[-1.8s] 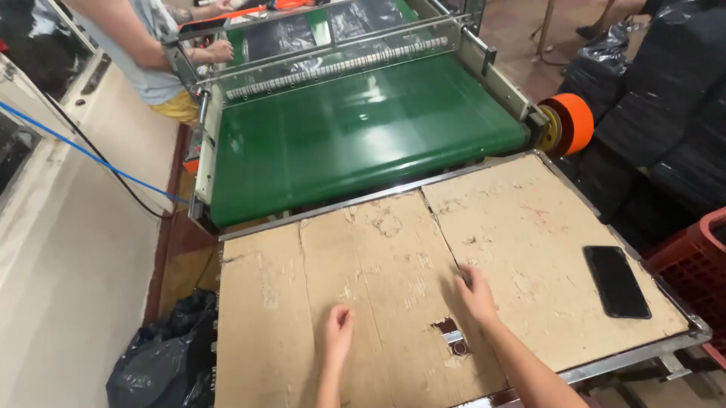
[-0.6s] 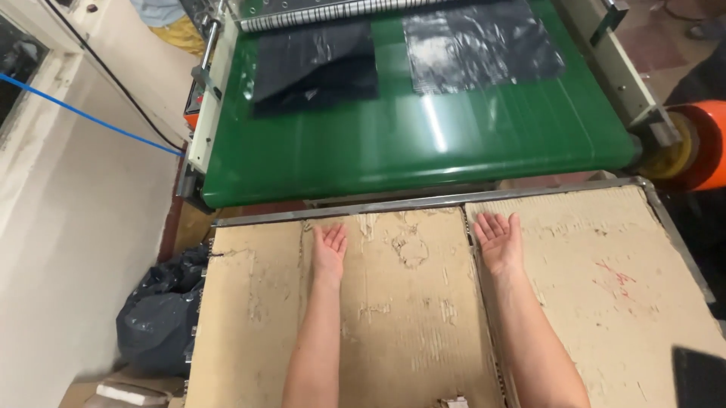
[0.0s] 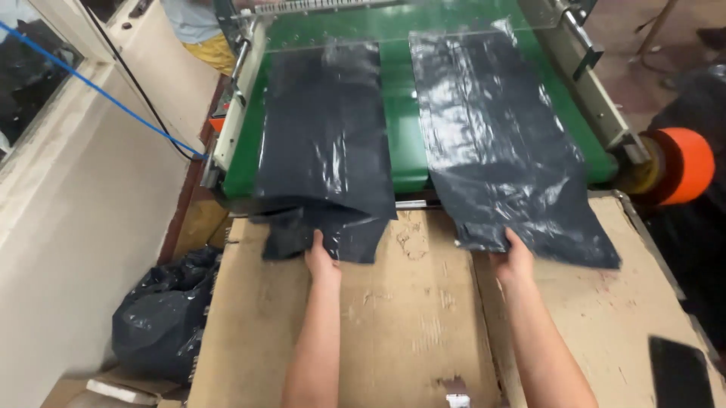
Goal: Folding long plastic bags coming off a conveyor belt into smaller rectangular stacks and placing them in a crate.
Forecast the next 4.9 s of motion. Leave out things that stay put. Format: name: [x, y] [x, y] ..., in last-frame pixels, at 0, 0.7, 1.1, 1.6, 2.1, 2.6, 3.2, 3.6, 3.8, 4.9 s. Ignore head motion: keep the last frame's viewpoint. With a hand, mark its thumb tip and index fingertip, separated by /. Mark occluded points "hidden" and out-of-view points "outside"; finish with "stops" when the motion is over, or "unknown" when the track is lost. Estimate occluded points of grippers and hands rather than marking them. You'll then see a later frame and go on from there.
black plastic bag stack: [326, 147] [281, 367] [293, 351] [271, 380] outside [331, 330] [334, 307] [332, 304] [332, 332] [329, 368]
black plastic bag stack: [505, 147] [533, 231] stops
left hand: [317, 224]/[317, 235] outside outside outside outside [218, 273]/[241, 272] [267, 302]/[259, 292] [336, 306]/[328, 286] [258, 278]/[303, 279] [281, 389]/[247, 370]
right hand: [507, 223]/[507, 227] outside/[418, 397] outside/[413, 400] outside outside [410, 256]/[408, 252] [388, 242]/[410, 230] [369, 225]/[376, 215] [383, 286]/[375, 275] [385, 361]/[407, 329]

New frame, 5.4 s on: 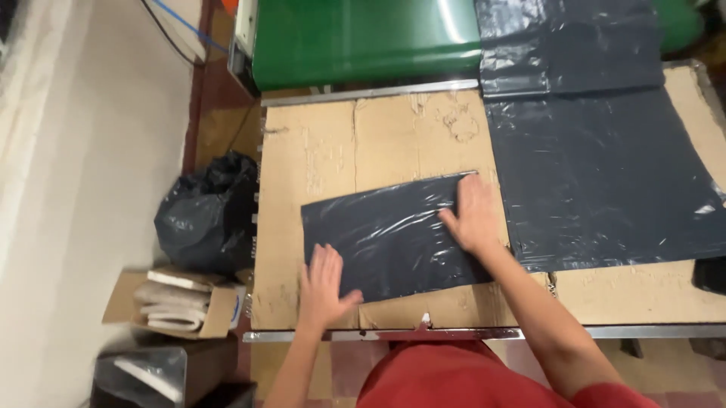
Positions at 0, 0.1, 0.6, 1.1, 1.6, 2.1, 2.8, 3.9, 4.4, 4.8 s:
black plastic bag stack: [395, 238] [397, 234] [393, 258] [391, 244] [333, 251] stops
black plastic bag stack: [584, 119] [584, 119] [584, 119] [584, 119] [576, 110] [572, 112] [594, 297] [516, 211] [518, 209] [512, 235]
left hand: [365, 292]/[340, 254] [364, 309]/[352, 284] [338, 239]/[364, 272] [340, 243]/[333, 246] [493, 225]/[513, 198] [531, 225]/[547, 213] [649, 396]/[649, 387] [500, 126]/[477, 103] [505, 131]/[535, 150] [445, 165]/[444, 172]
right hand: [440, 210]/[461, 178] [397, 264]/[401, 225] [437, 292]/[432, 296] [453, 262]/[447, 270] [548, 246]/[555, 238] [573, 237]/[589, 243] outside [624, 130]/[656, 120] [645, 128]/[655, 113] [647, 264]/[645, 262]

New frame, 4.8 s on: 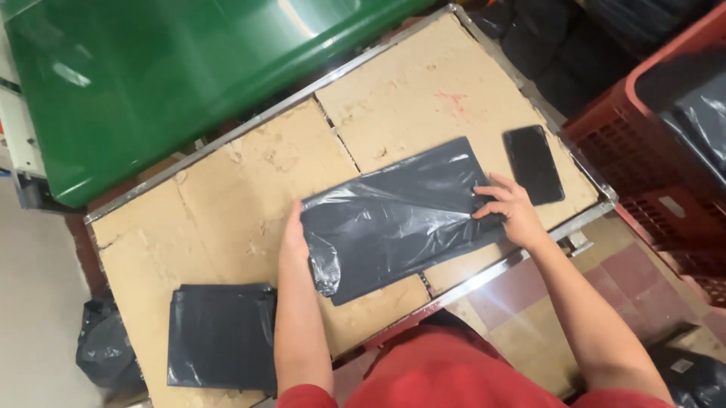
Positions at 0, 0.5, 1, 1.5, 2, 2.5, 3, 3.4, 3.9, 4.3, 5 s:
black plastic bag stack: [222, 337] [222, 337] [222, 337] [222, 337] [222, 337] [222, 337] [222, 337] hidden hidden hidden [430, 382]
black plastic bag stack: [403, 219] [404, 222] [404, 221] [397, 222] [395, 232] [399, 223] [390, 254] [203, 354] [192, 360] [211, 353] [462, 368]
left hand: [293, 201]/[303, 204] [410, 251]/[403, 221] [396, 221]/[379, 192] [352, 290]/[350, 299] [339, 217]/[369, 248] [349, 233]/[346, 244] [354, 272]/[350, 279] [154, 360]/[135, 355] [175, 342]/[148, 341] [199, 319]/[188, 317] [436, 356]/[402, 331]
right hand: [478, 215]/[476, 215] [382, 264]/[377, 228] [359, 220]/[364, 184] [392, 290]/[376, 251] [427, 259]/[427, 283] [440, 228]/[445, 245] [433, 232]/[433, 201] [261, 324]/[266, 316] [236, 398]/[213, 377] outside/[216, 387] [486, 362]/[486, 357]

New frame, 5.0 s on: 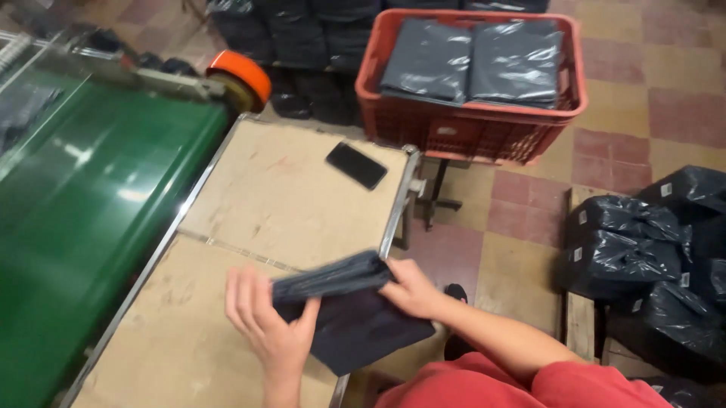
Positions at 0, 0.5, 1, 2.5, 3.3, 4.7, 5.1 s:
black plastic bag stack: [338, 283] [466, 85] [424, 62] [425, 53] hidden hidden hidden
left hand: [313, 287]/[262, 279] [420, 119]/[420, 117] [385, 68]/[379, 63] [452, 65]/[410, 45] [228, 274]/[232, 274] outside outside
right hand: [374, 279]/[377, 279] [494, 72]/[493, 72] [453, 57]/[454, 58] [415, 25]/[417, 28] [271, 153]/[262, 157] [232, 309]/[225, 349] [291, 356]/[282, 349]

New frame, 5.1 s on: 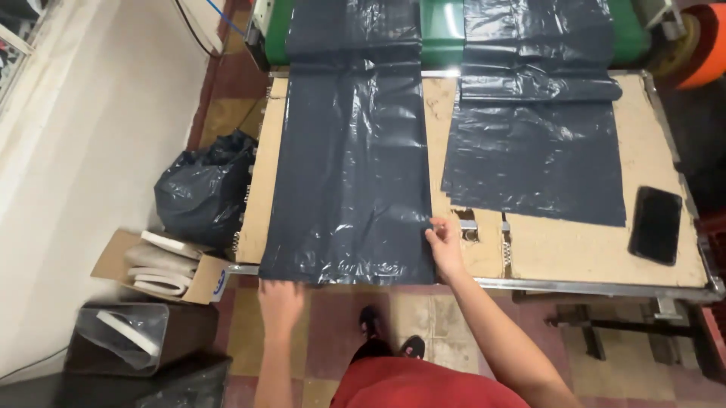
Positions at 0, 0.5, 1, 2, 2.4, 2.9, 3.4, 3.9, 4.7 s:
black plastic bag stack: [354, 142] [349, 154] [338, 221] [365, 172] [364, 166] [363, 188] [361, 200] stops
left hand: [300, 285]/[290, 273] [276, 242]/[279, 247] [229, 306]/[235, 282] [297, 135]/[284, 127] [376, 170]/[374, 145] [306, 129]/[346, 147] [289, 168]/[276, 161] [313, 196]/[290, 177] [304, 243]/[299, 246]
right hand: [427, 231]/[430, 221] [414, 238]/[422, 241] [456, 291]/[454, 300] [413, 106]/[430, 105] [402, 110]/[423, 106] [400, 143]/[397, 135] [442, 208]/[429, 205] [387, 186]/[410, 164] [323, 255]/[325, 222]

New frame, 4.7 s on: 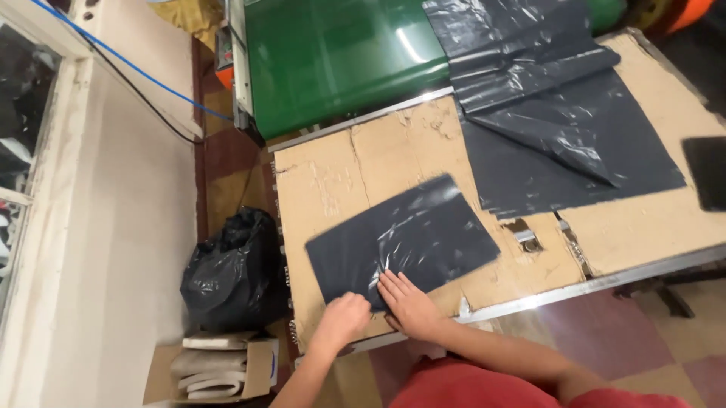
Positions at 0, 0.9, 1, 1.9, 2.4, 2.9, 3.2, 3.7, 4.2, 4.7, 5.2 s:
black plastic bag stack: [400, 243] [365, 267] [370, 271] [365, 260] stops
black plastic bag stack: [544, 91] [544, 91] [538, 104] [526, 109] [523, 95] [546, 103] [590, 234] [538, 197] [526, 198] [525, 188] [541, 222]
left hand: [364, 312]/[359, 317] [329, 269]/[312, 269] [361, 243]/[344, 240] [497, 171]/[484, 180] [512, 204]/[488, 177] [495, 199]/[509, 169] [533, 317]/[517, 321] [484, 84]/[463, 104] [462, 141]/[449, 151] [545, 142]/[538, 141] [446, 188]/[465, 192]
right hand: [386, 317]/[377, 283] [516, 214]/[515, 216] [570, 174]/[579, 172] [623, 145]/[658, 134] [615, 126]/[623, 104] [693, 119]/[706, 102] outside [645, 100]/[642, 96] [583, 104]/[604, 89] [571, 96]/[579, 92] [665, 192]/[658, 190]

